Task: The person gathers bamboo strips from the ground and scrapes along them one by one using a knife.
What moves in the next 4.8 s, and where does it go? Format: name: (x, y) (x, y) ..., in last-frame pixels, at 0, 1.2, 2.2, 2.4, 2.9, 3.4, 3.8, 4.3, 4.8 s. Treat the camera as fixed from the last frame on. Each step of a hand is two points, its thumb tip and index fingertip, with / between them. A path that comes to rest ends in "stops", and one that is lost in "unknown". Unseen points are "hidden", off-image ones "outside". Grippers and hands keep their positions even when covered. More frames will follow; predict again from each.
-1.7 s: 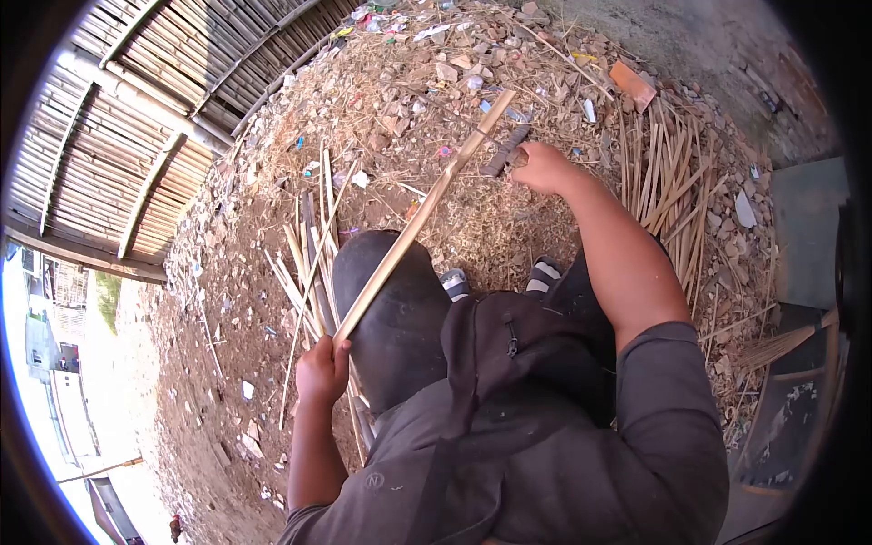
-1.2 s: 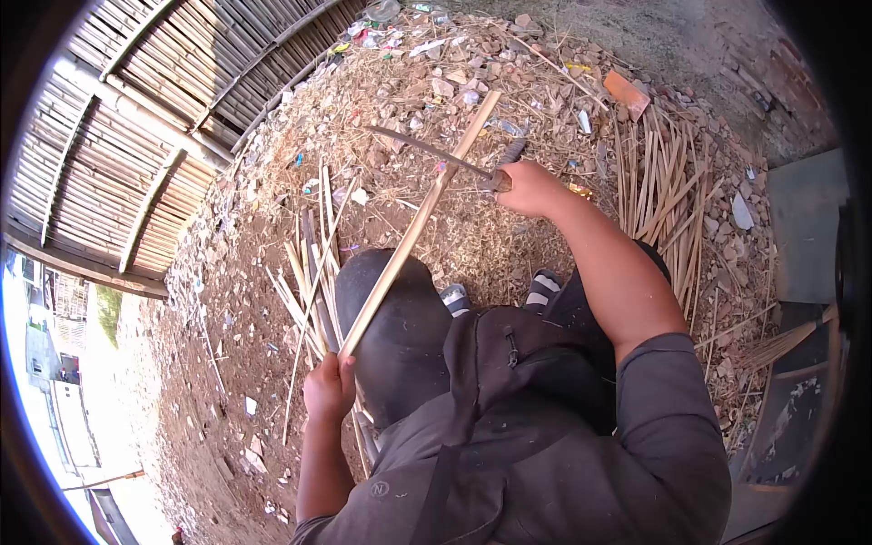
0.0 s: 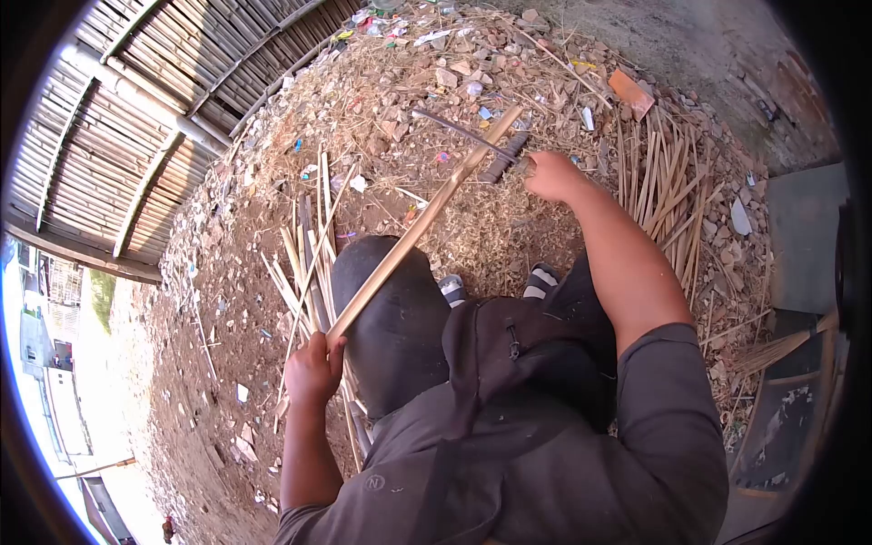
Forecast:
long flat bamboo strip: (417, 230) (410, 223) (404, 218) (419, 224) (430, 226) (416, 237) (418, 234) (410, 225) (411, 225)
long knife with wooden handle: (484, 142) (465, 147) (428, 186) (418, 214) (433, 198) (454, 179) (456, 182) (430, 209) (419, 231)
left hand: (341, 339)/(322, 351) (350, 344)/(332, 361) (346, 352)/(348, 367) (353, 353)/(350, 368) (356, 348)/(349, 362) (350, 344)/(344, 359) (349, 345)/(343, 360) (350, 351)/(350, 366) (354, 347)/(338, 359)
right hand: (530, 180)/(529, 173) (514, 191)/(519, 178) (483, 212)/(491, 202) (480, 225)/(480, 210) (495, 219)/(492, 204) (507, 198)/(506, 190) (511, 198)/(510, 189) (493, 214)/(496, 199) (478, 238)/(488, 218)

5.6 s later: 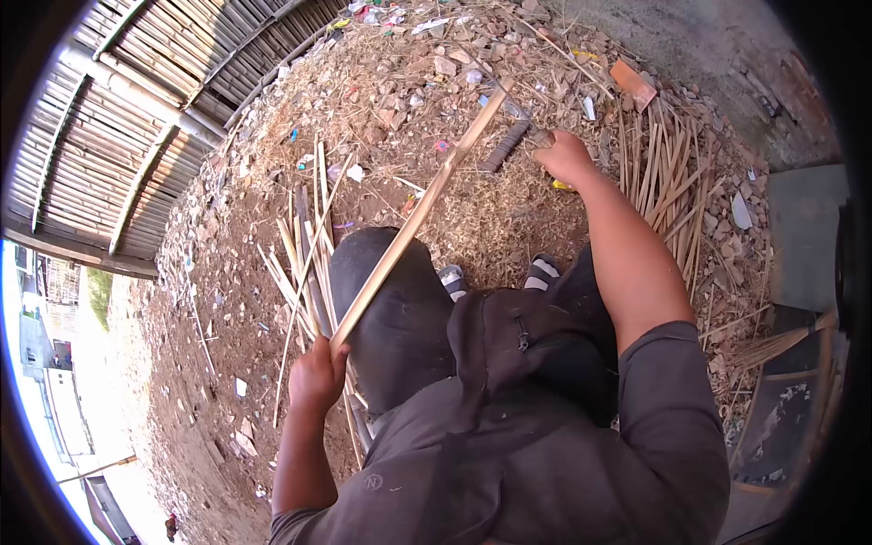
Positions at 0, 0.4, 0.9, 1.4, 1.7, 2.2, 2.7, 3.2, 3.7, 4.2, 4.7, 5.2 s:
long flat bamboo strip: (416, 219) (416, 224) (418, 225) (413, 220) (405, 220) (406, 219) (402, 228) (400, 234) (402, 227) (400, 224) (394, 220) (405, 224)
long knife with wooden handle: (510, 105) (427, 219) (427, 217) (424, 217) (420, 186) (421, 199) (444, 162) (445, 171) (447, 167) (428, 194) (434, 185) (416, 223)
left hand: (345, 346)/(325, 354) (356, 345)/(335, 355) (351, 345)/(337, 355) (348, 346)/(343, 360) (347, 348)/(340, 367) (344, 345)/(337, 364) (342, 354)/(333, 375) (337, 362)/(328, 380) (342, 360)/(334, 380) (337, 352)/(326, 366) (330, 345)/(332, 362) (336, 349)/(324, 364)
right hand: (539, 155)/(544, 147) (496, 213)/(492, 201) (496, 213)/(491, 198) (491, 216)/(491, 199) (490, 202)/(491, 191) (489, 196)/(490, 183) (503, 187)/(501, 178) (502, 192)/(501, 185) (500, 189)/(501, 177) (492, 201)/(492, 186) (487, 200)/(497, 179) (484, 213)/(484, 199)

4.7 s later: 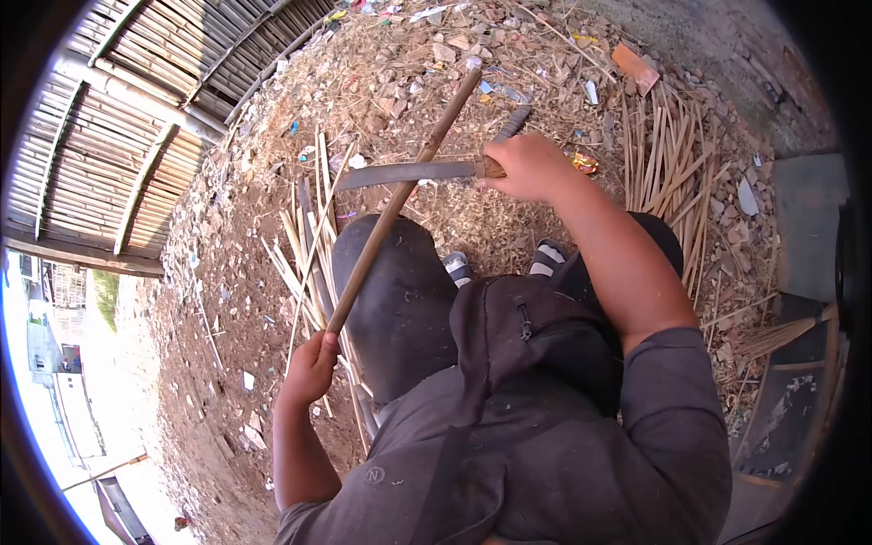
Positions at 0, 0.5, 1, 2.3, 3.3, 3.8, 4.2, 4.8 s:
long flat bamboo strip: (394, 207) (406, 211) (399, 212) (388, 213) (395, 216) (408, 211) (399, 214) (384, 233)
long knife with wooden handle: (433, 170) (416, 209) (428, 162) (421, 168) (425, 148) (420, 207) (442, 150) (477, 102)
left hand: (332, 335)/(335, 352) (338, 339)/(327, 355) (336, 344)/(328, 356) (327, 353)/(324, 369) (327, 344)/(319, 360) (327, 345)/(321, 358) (327, 350)/(322, 365) (315, 370)/(310, 383)
right hand: (488, 184)/(498, 163) (485, 198)/(485, 183) (495, 172)/(492, 157) (492, 176)/(490, 163) (492, 168)/(492, 158) (485, 184)/(478, 172) (511, 162)/(507, 150) (532, 142)/(533, 131)

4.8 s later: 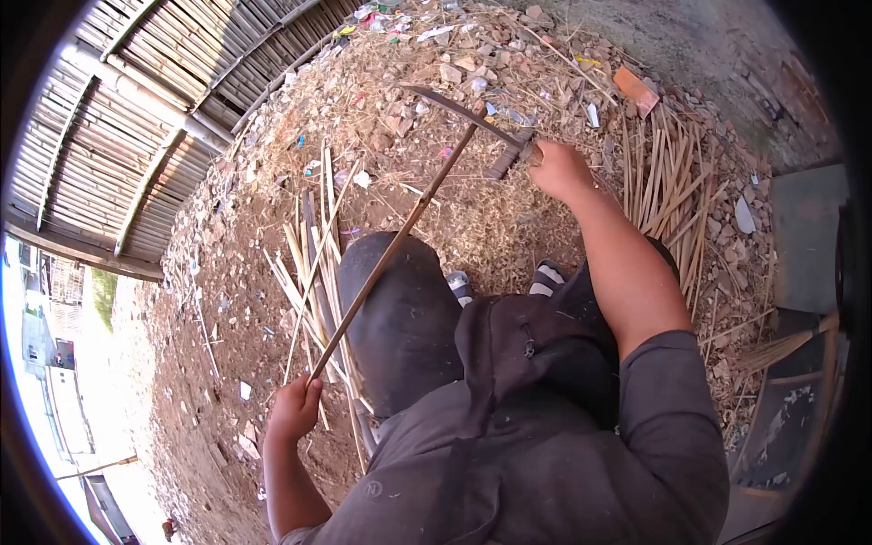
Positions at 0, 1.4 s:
long flat bamboo strip: (390, 251) (414, 237)
long knife with wooden handle: (484, 125) (427, 213)
left hand: (318, 382)/(312, 395) (349, 360)/(334, 372)
right hand: (536, 166)/(537, 155) (497, 215)/(494, 208)

